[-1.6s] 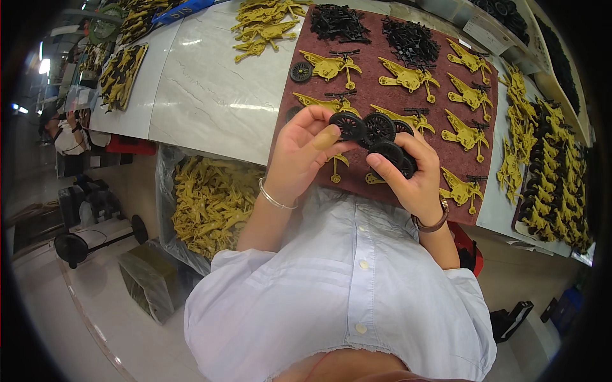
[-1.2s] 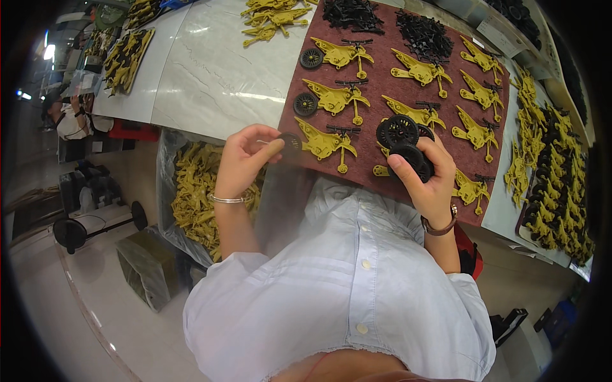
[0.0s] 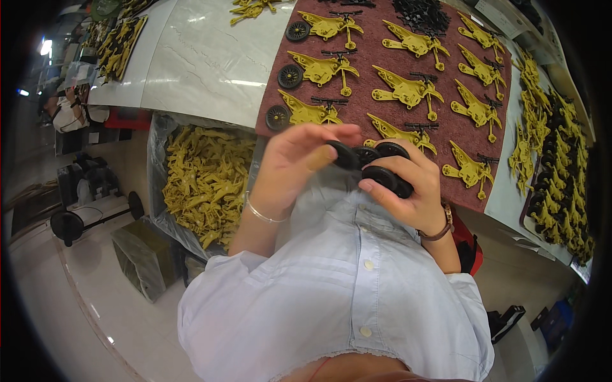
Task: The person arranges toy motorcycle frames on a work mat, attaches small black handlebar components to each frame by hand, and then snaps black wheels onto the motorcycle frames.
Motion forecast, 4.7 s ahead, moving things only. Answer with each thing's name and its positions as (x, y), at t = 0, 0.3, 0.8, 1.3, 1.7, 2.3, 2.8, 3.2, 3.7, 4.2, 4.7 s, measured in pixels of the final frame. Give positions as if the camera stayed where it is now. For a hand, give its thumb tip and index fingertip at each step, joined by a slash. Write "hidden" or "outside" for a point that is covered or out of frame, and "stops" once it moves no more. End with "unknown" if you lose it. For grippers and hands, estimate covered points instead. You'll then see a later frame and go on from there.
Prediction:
bunch of black toy wheels: (384, 170) (410, 163) (420, 168) (447, 181) (450, 181) (434, 208) (467, 207) (460, 207) (480, 215) (492, 217) (501, 211)
black spoked toy wheel: (342, 155) (322, 142) (331, 142) stops
black spoked toy wheel: hidden (392, 150) (404, 153) (370, 147) stops
left hand: (330, 148)/(333, 137) (316, 142)/(315, 127) (330, 144)/(321, 122) (366, 148)/(367, 132) (362, 143)/(366, 122) (416, 181)/(421, 168) (420, 176)/(421, 162) (425, 176)/(433, 163) (447, 176)/(449, 170) (443, 164)/(454, 155) (472, 213)/(476, 204)
right hand: (365, 188)/(373, 165) (387, 179)/(399, 162) (395, 184)/(408, 165) (416, 188)/(430, 172) (420, 187)/(437, 171) (414, 219)/(425, 201) (449, 205)/(463, 195) (436, 208)/(453, 197) (459, 204)/(476, 203) (487, 196)/(495, 203) (519, 208)/(504, 203)

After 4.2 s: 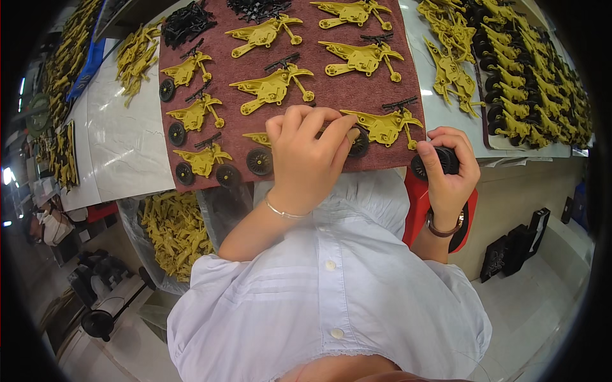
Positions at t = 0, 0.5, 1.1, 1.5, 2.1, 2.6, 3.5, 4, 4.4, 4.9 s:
bunch of black toy wheels: (436, 162) (438, 154) (453, 162) (411, 158) (296, 143) (263, 85) (263, 84) (262, 83) (292, 54) (302, 65)
black spoked toy wheel: hidden (412, 166) (414, 146) hidden hidden hidden hidden hidden hidden hidden
black spoked toy wheel: hidden hidden hidden (397, 160) (251, 159) (193, 134) (212, 121) (215, 124) (215, 125) hidden
black spoked toy wheel: hidden hidden hidden hidden (292, 138) (246, 106) (260, 104) (254, 105) stops
left hand: (346, 136)/(351, 122) (401, 173)/(403, 160) (403, 140)/(408, 130) (385, 167)/(383, 143) (253, 159)/(241, 140) (194, 128)/(190, 120) (214, 116)/(212, 108) (217, 117)/(216, 109) (214, 115)/(208, 105) (265, 115)/(267, 97)
right hand: (417, 143)/(433, 145) (461, 139)/(440, 142) (456, 138)/(450, 144) (402, 160)/(399, 143) (290, 160)/(290, 141) (244, 105)/(247, 87) (257, 98)/(257, 84) (253, 100)/(249, 86) (276, 74)/(277, 60) (290, 84)/(287, 66)

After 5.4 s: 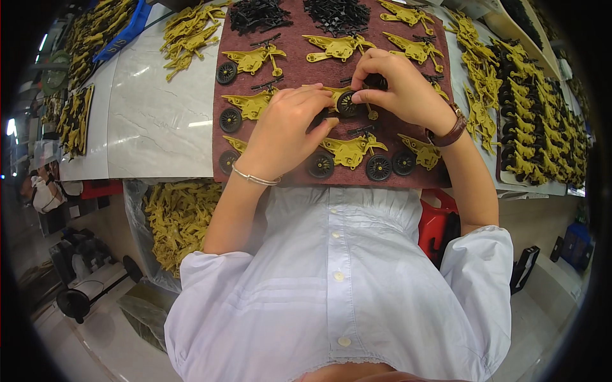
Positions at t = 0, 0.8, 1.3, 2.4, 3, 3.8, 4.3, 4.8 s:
bunch of black toy wheels: (375, 82) (392, 87) (372, 56) hidden hidden hidden hidden hidden
black spoked toy wheel: (350, 103) (373, 114) stops
black spoked toy wheel: hidden hidden hidden hidden (302, 86) (274, 68) stops
black spoked toy wheel: hidden hidden hidden hidden (342, 73) (312, 55) stops
left hand: (330, 123)/(330, 105) (329, 126)/(329, 112) (348, 135)/(352, 118) (344, 167)/(345, 144) (295, 88)/(293, 74) (269, 65)/(268, 60) (274, 68)/(273, 63) (260, 61)/(254, 56)
right hand: (358, 100)/(360, 86) (376, 102)/(381, 92) (378, 68)/(349, 48) (396, 159)/(372, 135) (322, 97)/(322, 59) (310, 62)/(304, 47) (313, 59)/(308, 44) (315, 51)/(314, 40)

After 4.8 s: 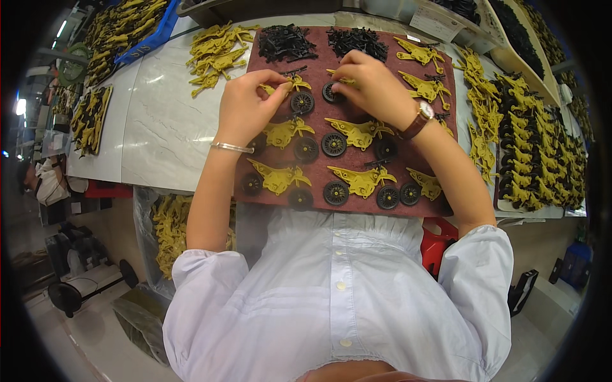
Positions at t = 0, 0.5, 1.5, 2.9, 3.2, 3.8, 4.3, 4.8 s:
bunch of black toy wheels: hidden hidden hidden outside (367, 108) (369, 137) (366, 146) (389, 157)
small stack of black toy wheels: hidden hidden hidden hidden hidden hidden (430, 110) (420, 134)
left hand: (287, 91)/(281, 85) (212, 115)/(212, 113) (207, 131)/(209, 127) (274, 89)/(274, 74) (303, 70)/(357, 64) (345, 107)/(371, 98) (346, 106)/(369, 114) (390, 147)/(394, 150)
right hand: (338, 86)/(337, 76) (425, 4)/outside (404, 7)/outside outside (347, 121)/(340, 83) (363, 130)/(364, 105) (431, 99)/(420, 95) (416, 125)/(398, 121)

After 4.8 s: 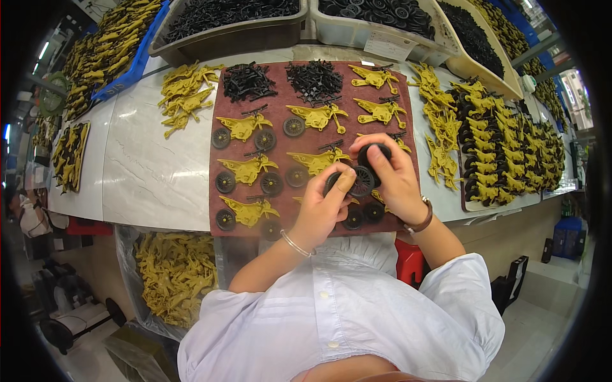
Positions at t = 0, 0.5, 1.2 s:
bunch of black toy wheels: (348, 182) (346, 176) (335, 172)
small stack of black toy wheels: (374, 158) (370, 145) (360, 154)
left hand: (348, 173)/(353, 175) (343, 170)/(348, 170) (328, 170)/(333, 172)
right hand: (369, 150)/(353, 148) (371, 136)/(357, 130) (356, 163)/(356, 147)

